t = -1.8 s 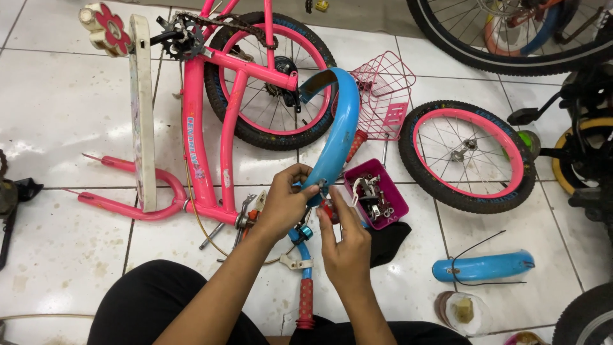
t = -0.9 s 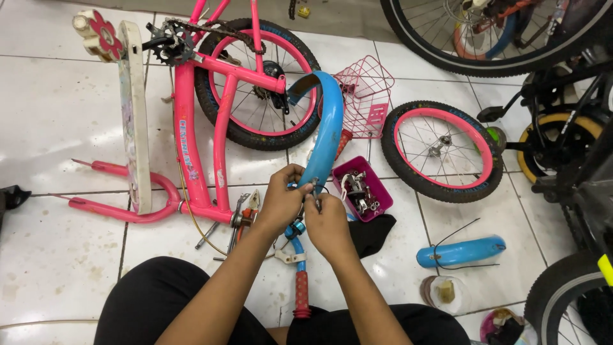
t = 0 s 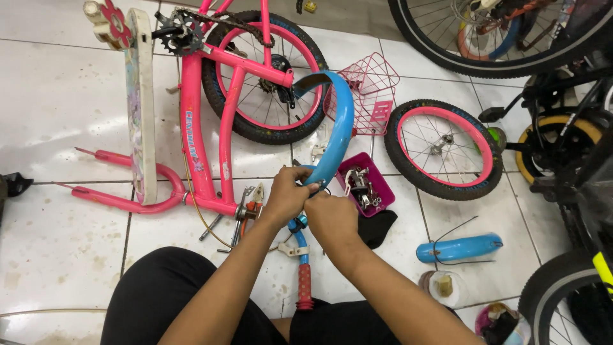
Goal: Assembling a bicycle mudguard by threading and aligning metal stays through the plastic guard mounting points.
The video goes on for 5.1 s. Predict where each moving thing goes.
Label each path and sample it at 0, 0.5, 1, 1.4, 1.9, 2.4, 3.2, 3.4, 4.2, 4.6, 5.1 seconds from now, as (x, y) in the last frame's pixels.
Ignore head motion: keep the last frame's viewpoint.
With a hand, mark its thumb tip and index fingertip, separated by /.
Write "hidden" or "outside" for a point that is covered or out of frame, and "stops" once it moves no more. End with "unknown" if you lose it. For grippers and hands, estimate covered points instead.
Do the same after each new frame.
right hand: (324, 203)/(321, 211) (322, 195)/(319, 208) (316, 203)/(325, 186) (322, 205)/(313, 193) (322, 208)/(326, 197) (321, 215)/(321, 204) (317, 214)/(320, 196) (319, 213)/(338, 196) (321, 212)/(339, 191) (316, 216)/(337, 190) (324, 216)/(324, 192)

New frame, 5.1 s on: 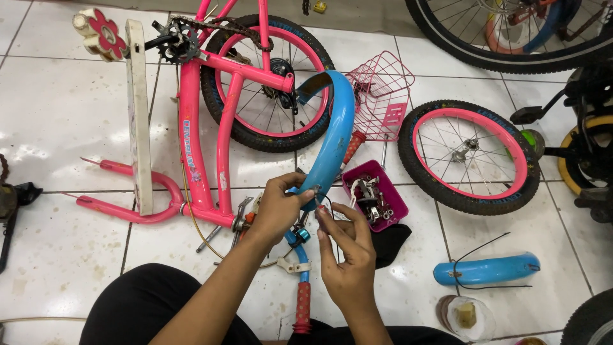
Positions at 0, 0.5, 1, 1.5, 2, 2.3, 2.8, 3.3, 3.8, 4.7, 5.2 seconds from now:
right hand: (319, 236)/(318, 210) (313, 234)/(331, 215) (311, 238)/(317, 222) (321, 232)/(333, 221) (315, 233)/(323, 221) (323, 232)/(345, 206) (319, 234)/(325, 212) (315, 235)/(331, 214) (323, 233)/(329, 213) (320, 236)/(330, 216) (325, 244)/(315, 236)

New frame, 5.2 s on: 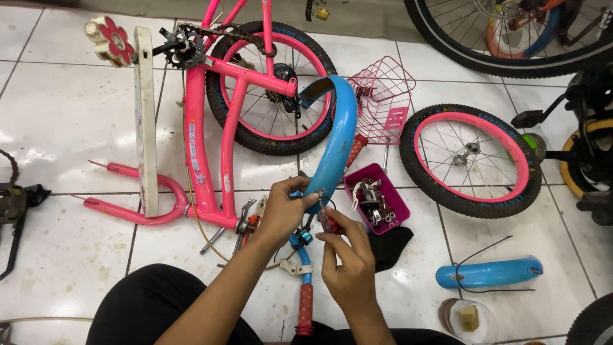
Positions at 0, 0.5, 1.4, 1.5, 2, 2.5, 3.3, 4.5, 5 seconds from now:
right hand: (328, 245)/(318, 237) (324, 233)/(356, 206) (321, 235)/(344, 215) (323, 231)/(343, 214) (331, 233)/(328, 212) (326, 232)/(333, 217) (331, 228)/(349, 207) (323, 233)/(339, 216) (331, 233)/(328, 214)

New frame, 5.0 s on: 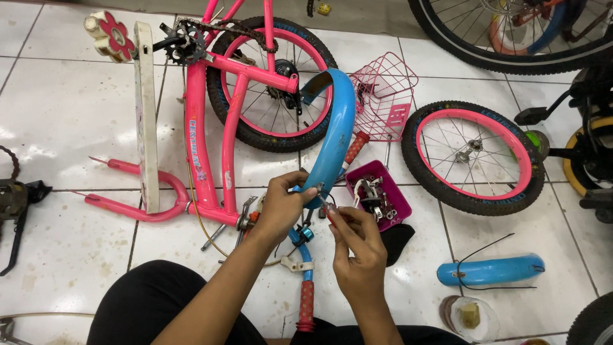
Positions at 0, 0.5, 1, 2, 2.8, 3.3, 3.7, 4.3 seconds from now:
right hand: (332, 230)/(329, 211) (327, 230)/(337, 214) (328, 228)/(339, 209) (321, 233)/(327, 218) (317, 235)/(326, 217) (329, 229)/(339, 214) stops

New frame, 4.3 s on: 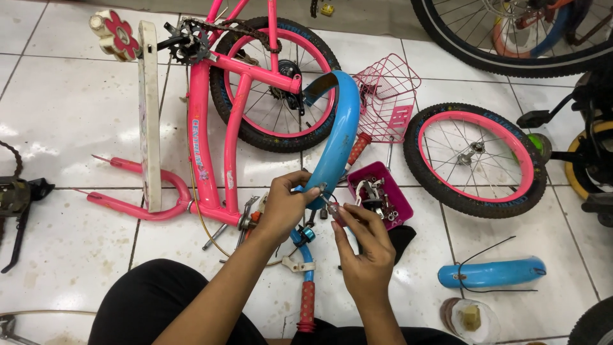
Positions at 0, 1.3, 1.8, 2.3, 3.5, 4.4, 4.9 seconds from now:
long blue mudguard: (347, 119) (348, 122) (347, 120) (349, 121) (355, 122) (366, 126) (364, 127)
red-handled screwdriver: (335, 213) (347, 228) (345, 227) (353, 224) (354, 221) (358, 233) (362, 231)
small metal clip with screw: (323, 188) (329, 196) (330, 196) (332, 198) (337, 197) (353, 200) (357, 202)
left hand: (315, 192)/(321, 182) (325, 197)/(327, 188) (327, 197)/(329, 189) (326, 198)/(326, 189) (331, 201)/(331, 191) (328, 203)/(327, 186) (314, 194)/(315, 190)
right hand: (334, 229)/(338, 208) (326, 205)/(330, 201) (328, 207)/(330, 201) (333, 209)/(335, 206) (334, 205)/(338, 198) (356, 201)/(352, 203) (358, 205)/(358, 208)

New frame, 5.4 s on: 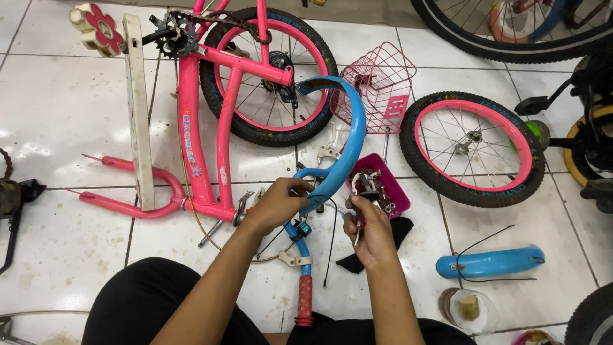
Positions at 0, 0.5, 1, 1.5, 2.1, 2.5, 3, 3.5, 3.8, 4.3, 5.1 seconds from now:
red-handled screwdriver: (359, 225) (360, 226) (364, 225) (366, 227) (367, 231) (358, 232) (354, 236) (358, 241) (359, 239) (367, 237) (379, 235)
small metal clip with screw: (351, 197) (353, 199) (357, 200) (359, 200) (358, 201) (346, 207) (340, 210) (341, 215) (343, 214) (334, 235) (352, 227)
left hand: (306, 204)/(312, 191) (312, 213)/(318, 202) (315, 215)/(318, 205) (304, 216)/(321, 195) (307, 203)/(316, 194) (318, 194)/(319, 190) (322, 195)/(323, 192) (324, 202)/(321, 197) (335, 221)/(330, 218) (321, 205)/(315, 204) (342, 216)/(341, 211)
right hand: (352, 197)/(353, 202) (352, 198)/(352, 204) (357, 199)/(358, 205) (357, 200)/(357, 205) (357, 203)/(357, 204) (349, 205)/(343, 206) (344, 209)/(340, 210) (343, 213)/(340, 213) (347, 211)/(344, 211) (335, 236)/(336, 236) (353, 230)/(352, 222)

